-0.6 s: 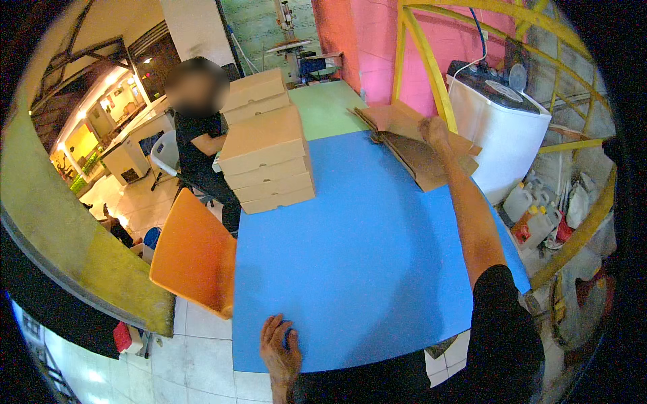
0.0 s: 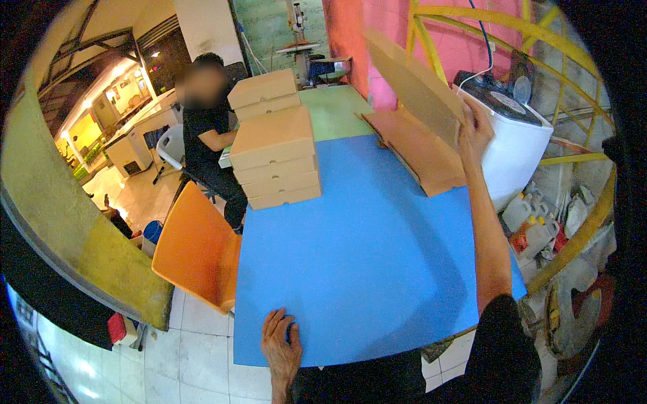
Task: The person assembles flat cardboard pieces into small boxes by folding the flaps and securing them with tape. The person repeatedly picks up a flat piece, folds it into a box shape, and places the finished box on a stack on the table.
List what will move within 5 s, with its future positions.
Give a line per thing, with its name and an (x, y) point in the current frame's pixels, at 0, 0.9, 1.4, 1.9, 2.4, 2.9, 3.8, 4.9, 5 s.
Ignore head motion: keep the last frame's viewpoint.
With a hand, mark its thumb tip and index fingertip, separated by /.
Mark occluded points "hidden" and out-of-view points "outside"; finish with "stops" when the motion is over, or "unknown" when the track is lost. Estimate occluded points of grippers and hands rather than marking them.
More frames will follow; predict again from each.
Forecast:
flat brown cardboard box blank: (417, 89) (425, 272) (430, 373) (397, 372) outside outside (329, 398) (347, 383) (349, 381)
left hand: (294, 327)/(290, 319) (251, 337)/(236, 320) (377, 332)/(294, 237) (337, 329)/(332, 317) (225, 370)/(250, 306) (229, 395)/(190, 396) (183, 354)/(197, 337) (176, 244)/(202, 271) (172, 245)/(200, 273)
right hand: (468, 112)/(469, 104) (532, 253)/(539, 241) (524, 231)/(534, 226) (404, 300)/(407, 255) (324, 344)/(348, 313) (370, 334)/(380, 317) (453, 252)/(450, 227) (488, 269)/(462, 199) (469, 246)/(449, 193)

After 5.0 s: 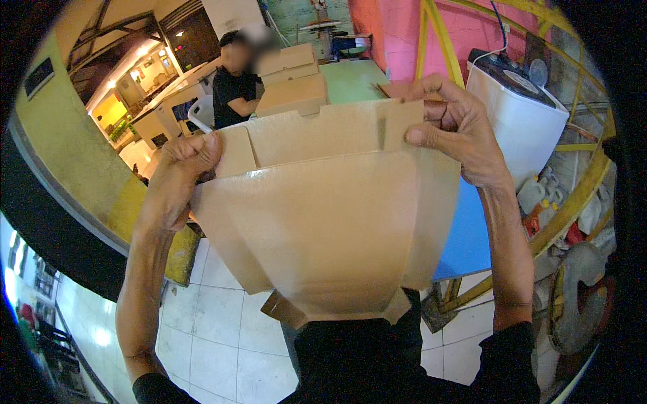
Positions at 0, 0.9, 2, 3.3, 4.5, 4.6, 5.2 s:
flat brown cardboard box blank: (329, 247) (337, 245) (327, 235) (338, 204) (351, 254) (352, 251) (357, 257)
left hand: (217, 132)/(231, 158) (242, 162)/(263, 158) (254, 192)/(272, 189) (284, 214)/(298, 216) (298, 240)/(307, 249) (295, 241)/(306, 251) (302, 239)/(312, 248)
right hand: (412, 129)/(398, 101) (423, 105)/(406, 105) (385, 168)/(380, 183) (387, 179)/(392, 178) (398, 231)/(393, 245) (400, 235)/(395, 250) (406, 243)/(396, 250)

